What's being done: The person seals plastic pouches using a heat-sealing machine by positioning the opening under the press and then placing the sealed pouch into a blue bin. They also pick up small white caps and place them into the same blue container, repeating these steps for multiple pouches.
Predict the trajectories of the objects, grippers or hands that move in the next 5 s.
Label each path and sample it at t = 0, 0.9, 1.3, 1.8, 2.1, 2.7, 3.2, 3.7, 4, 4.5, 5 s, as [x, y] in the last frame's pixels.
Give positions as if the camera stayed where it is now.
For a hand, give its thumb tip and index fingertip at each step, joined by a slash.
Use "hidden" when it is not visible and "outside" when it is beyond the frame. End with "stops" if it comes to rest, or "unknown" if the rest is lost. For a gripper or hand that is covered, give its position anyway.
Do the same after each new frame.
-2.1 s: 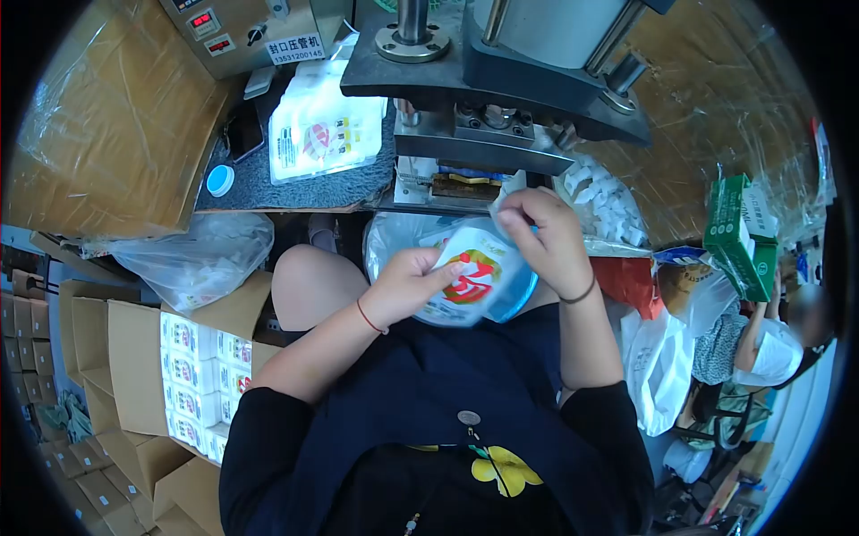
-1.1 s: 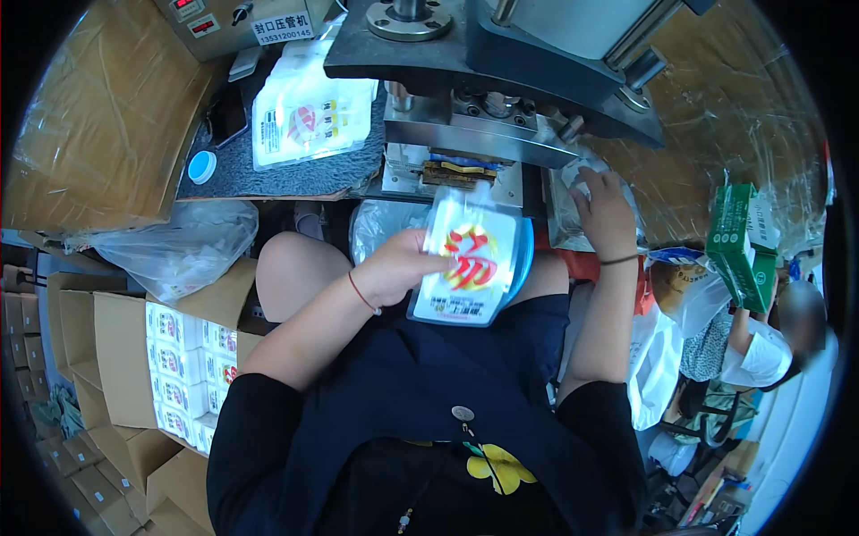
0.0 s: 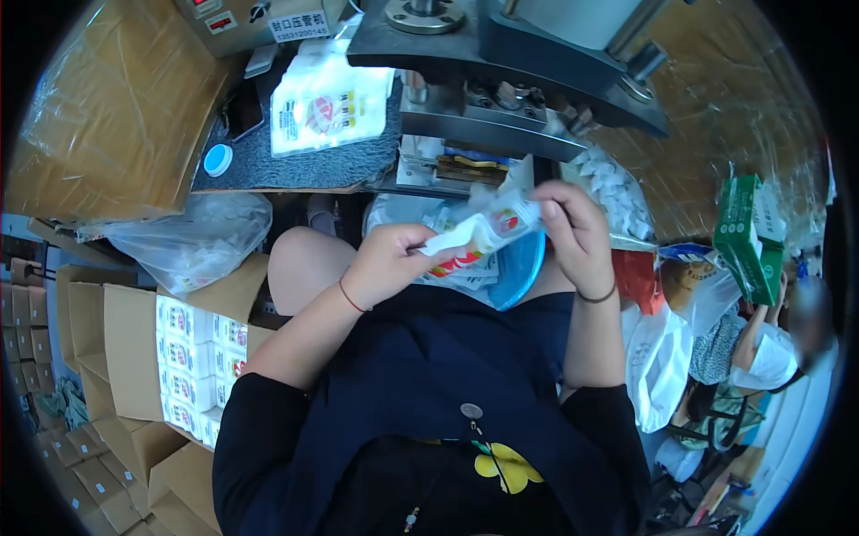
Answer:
white printed pouch: [476, 233] [505, 287] [468, 226] [467, 227] [467, 227] [467, 227] hidden hidden hidden hidden hidden
white printed pouch: [327, 115] [327, 115] [327, 115] [343, 171] [442, 217] [492, 277] [474, 234] [460, 227] [460, 227] [460, 227] hidden
white printed pouch: hidden hidden hidden [330, 111] [330, 111] [330, 111] [330, 111] [335, 122] [381, 204] [496, 284] [467, 225]
small white spout cap: [532, 209] [536, 236] hidden hidden hidden hidden hidden hidden hidden hidden hidden
small white spout cap: hidden hidden [554, 209] [549, 217] [516, 192] [522, 224] [485, 165] hidden hidden hidden hidden
small white spout cap: hidden hidden hidden hidden hidden hidden hidden [606, 196] [557, 205] [528, 229] hidden
left hand: [449, 254]/[445, 250] [489, 298]/[500, 295] [462, 221]/[472, 210] [354, 203]/[355, 169] [414, 233]/[414, 231] [483, 266]/[481, 276] [466, 230]/[474, 218] [361, 164]/[352, 122] [374, 209]/[381, 208] [489, 285]/[497, 283] [428, 189]/[423, 168]
right hand: [542, 206]/[533, 198] [553, 217]/[552, 210] [558, 218]/[552, 202] [552, 213]/[553, 209] [517, 206]/[516, 202] [527, 228]/[527, 224] [599, 200]/[604, 180] [608, 189]/[615, 186] [569, 201]/[568, 198] [533, 218]/[530, 210] [578, 198]/[582, 185]

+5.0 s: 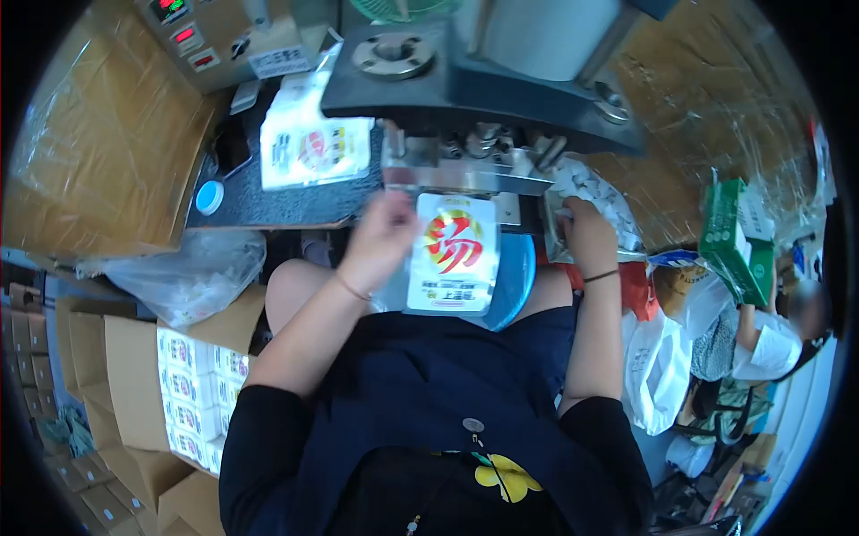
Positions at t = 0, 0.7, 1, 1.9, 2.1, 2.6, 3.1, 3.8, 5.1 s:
white printed pouch: [315, 150] [452, 256] [471, 313] [444, 264] [444, 264] [444, 264] [444, 264] hidden hidden
white printed pouch: hidden [316, 154] [316, 154] [317, 226] [374, 266] [468, 309] [471, 295] [455, 250] hidden
white printed pouch: hidden hidden hidden [311, 147] [311, 147] [311, 147] [311, 147] [333, 197] [456, 249]
small white spout cap: hidden [497, 210] [498, 261] hidden hidden hidden hidden hidden hidden
small white spout cap: hidden hidden hidden hidden hidden [503, 242] [486, 236] hidden hidden
left hand: [414, 221]/[407, 200] [413, 274]/[414, 268] [471, 316]/[480, 314] [340, 237]/[344, 223] [383, 270]/[384, 272] [455, 305]/[454, 302] [459, 315]/[470, 301] [355, 226]/[355, 192] [341, 169]/[324, 137]
right hand: [563, 217]/[567, 203] [490, 240]/[489, 231] [493, 259]/[494, 250] [607, 211]/[605, 198] [492, 265]/[488, 251] [502, 253]/[510, 248] [572, 203]/[576, 187] [583, 214]/[587, 202] [572, 214]/[575, 199]

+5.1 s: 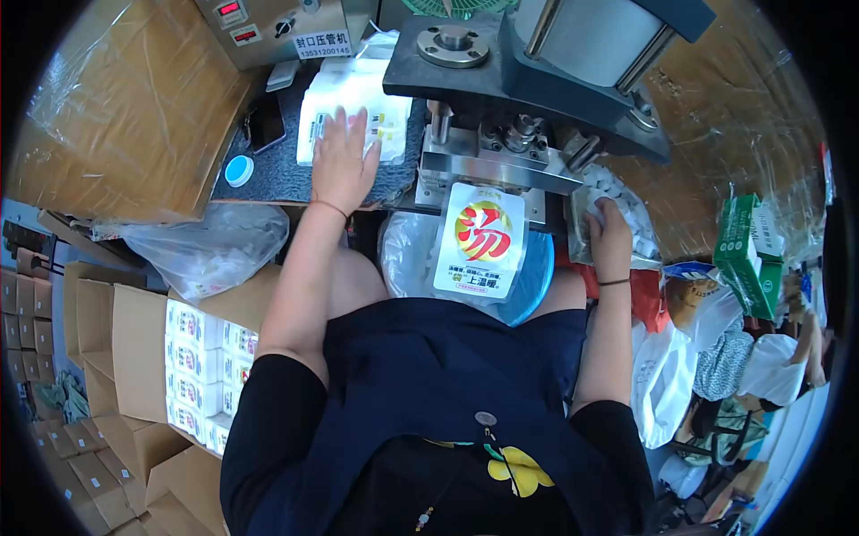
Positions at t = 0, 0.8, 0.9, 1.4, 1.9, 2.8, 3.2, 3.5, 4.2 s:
white printed pouch: [352, 131] [491, 297] [497, 301] [496, 294] [491, 236] [471, 248] [471, 248] [471, 248] hidden
white printed pouch: hidden [351, 123] [351, 123] [351, 123] [351, 123] [470, 247] [503, 302] [491, 286] [479, 245]
white printed pouch: hidden hidden hidden hidden hidden [357, 135] [357, 135] [357, 135] [371, 181]
small white spout cap: hidden hidden hidden hidden hidden [620, 214] [543, 272] [513, 224] hidden
small white spout cap: hidden hidden hidden hidden hidden hidden [565, 255] [611, 218] [576, 245]
left hand: [377, 153]/[363, 120] [483, 295]/[485, 297] [489, 309]/[497, 302] [488, 299]/[495, 285] [480, 240]/[490, 233] [440, 272]/[438, 265] [490, 300]/[496, 308] [486, 294]/[497, 282] [379, 212]/[388, 181]
right hand: [595, 217]/[599, 204] [530, 242]/[528, 240] [533, 256]/[527, 245] [590, 210]/[594, 198] [586, 210]/[590, 190] [606, 210]/[608, 205] [548, 272]/[544, 260] [591, 224]/[584, 198] [576, 254]/[562, 223]

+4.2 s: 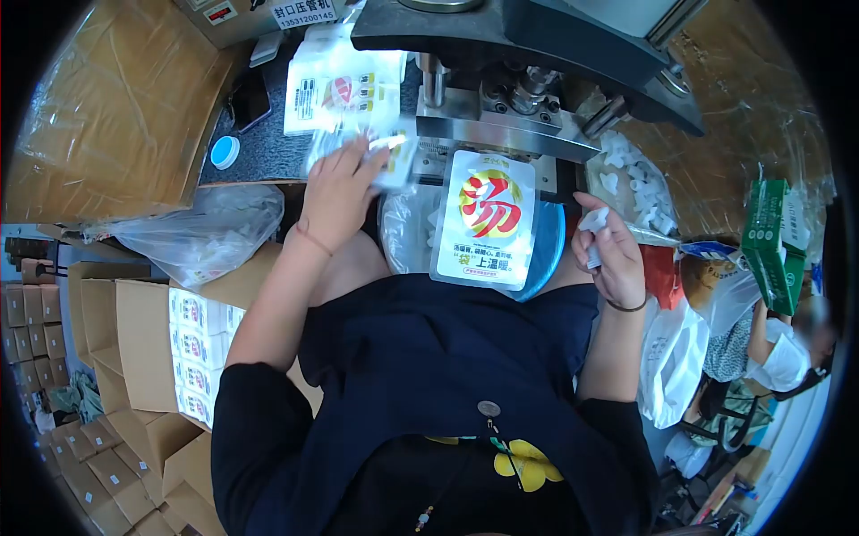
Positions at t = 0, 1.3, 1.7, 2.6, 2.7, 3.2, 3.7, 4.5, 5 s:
white printed pouch: [362, 151] [487, 219] [487, 219] hidden hidden hidden hidden hidden hidden
white printed pouch: [342, 92] [334, 95] [409, 199] [482, 224] [476, 222] [476, 222] [476, 222] hidden hidden
white printed pouch: hidden hidden [339, 95] [339, 95] [339, 95] [395, 179] [485, 263] [486, 217] [469, 220]
white printed pouch: hidden hidden hidden hidden hidden [341, 93] [341, 93] [341, 93] [359, 134]
left hand: [373, 185]/[381, 151] [379, 102]/[357, 65] [402, 204]/[403, 195] [484, 205]/[491, 199] [435, 154]/[420, 147] [380, 194]/[380, 181] [478, 265]/[468, 259] [485, 217]/[495, 205] [383, 175]/[381, 136]
right hand: [594, 231]/[577, 195] [573, 220]/[564, 227] [538, 210]/[538, 218] [603, 191]/[604, 178] [602, 190]/[605, 180] [605, 189]/[613, 176] [576, 207]/[571, 206] [602, 175]/[608, 151] [617, 178]/[622, 164]

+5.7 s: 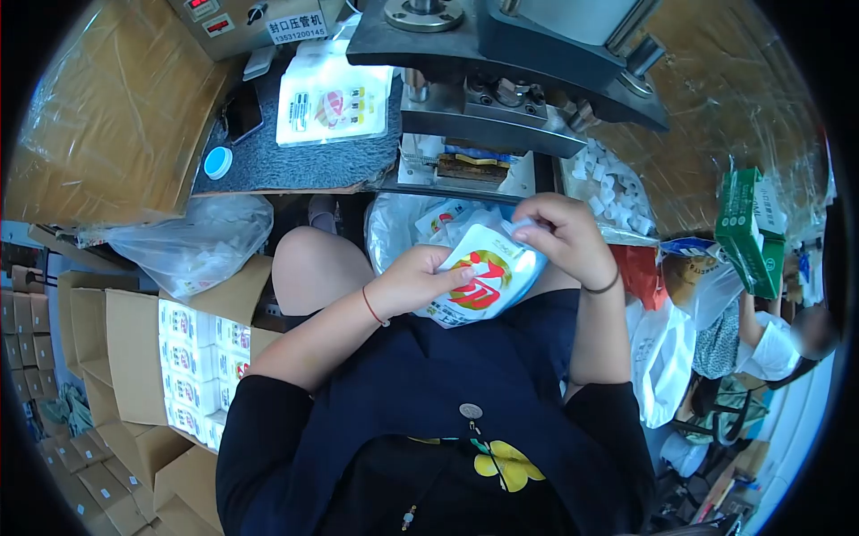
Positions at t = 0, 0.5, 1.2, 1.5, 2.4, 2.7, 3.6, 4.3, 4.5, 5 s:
white printed pouch: [483, 277] [503, 283] [466, 224] [466, 224] hidden hidden hidden hidden hidden hidden
white printed pouch: [331, 107] [331, 107] [331, 107] [356, 174] [476, 232] [462, 207] [462, 207] hidden hidden hidden
white printed pouch: hidden hidden hidden [331, 106] [331, 106] [331, 106] [489, 270] [468, 225] stops
white printed pouch: hidden hidden hidden hidden hidden hidden [331, 108] [331, 108] [344, 134] [470, 251]
small white spout cap: hidden hidden hidden [591, 197] [487, 165] hidden hidden hidden hidden hidden
small white spout cap: hidden hidden hidden hidden hidden hidden hidden [585, 216] [570, 212] [501, 198]
left hand: [476, 270]/[477, 279] [486, 286]/[494, 286] [371, 120]/[344, 91] [361, 195]/[360, 170] [473, 244]/[486, 228] [373, 122]/[353, 105] [481, 264]/[490, 267] [362, 125]/[347, 109] [360, 166]/[355, 137] [450, 251]/[450, 250]
right hand: [515, 238]/[519, 220] [527, 252]/[529, 229] [587, 185]/[591, 168] [591, 200]/[589, 189] [584, 188]/[580, 167] [580, 184]/[582, 170] [524, 208]/[523, 211] [582, 212]/[581, 205] [594, 187]/[593, 178] [507, 199]/[508, 190]

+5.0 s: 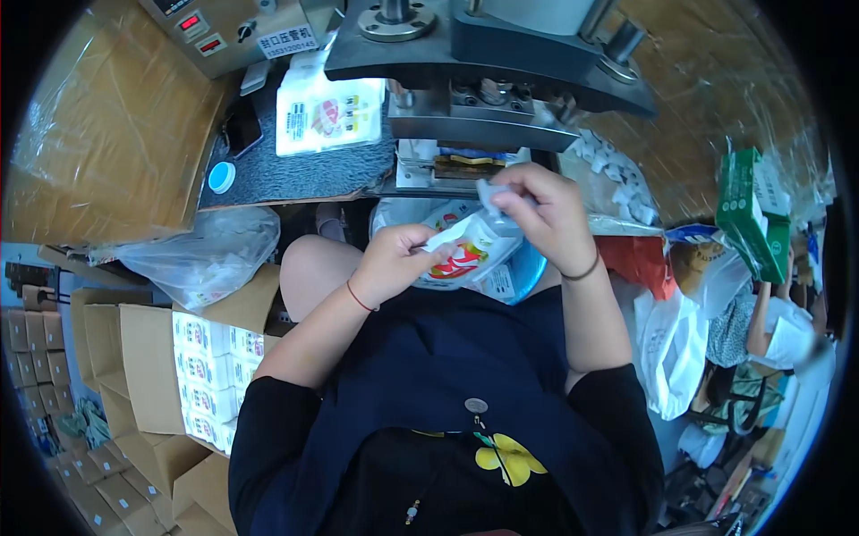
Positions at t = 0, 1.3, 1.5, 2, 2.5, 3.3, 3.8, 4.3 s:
white printed pouch: [467, 251] [467, 221] [467, 221] hidden hidden hidden hidden hidden
white printed pouch: [330, 117] [360, 186] [452, 222] [472, 249] [445, 225] [445, 225] hidden hidden
white printed pouch: hidden [323, 118] [323, 118] [323, 118] [323, 119] [498, 273] [471, 225] [470, 224]
white printed pouch: hidden hidden hidden hidden hidden [324, 117] [324, 117] [359, 183]
small white spout cap: hidden [563, 192] [509, 179] [487, 178] hidden hidden hidden hidden
left hand: [449, 252]/[449, 251] [352, 199]/[356, 187] [421, 233]/[417, 233] [477, 248]/[487, 234] [354, 153]/[340, 118] [485, 271]/[494, 276] [463, 209]/[467, 193] [361, 206]/[360, 189]
right hand: [499, 197]/[500, 189] [565, 195]/[567, 181] [501, 204]/[502, 196] [595, 186]/[604, 173] [591, 184]/[586, 181] [520, 216]/[518, 211] [601, 177]/[609, 161] [587, 192]/[585, 184]

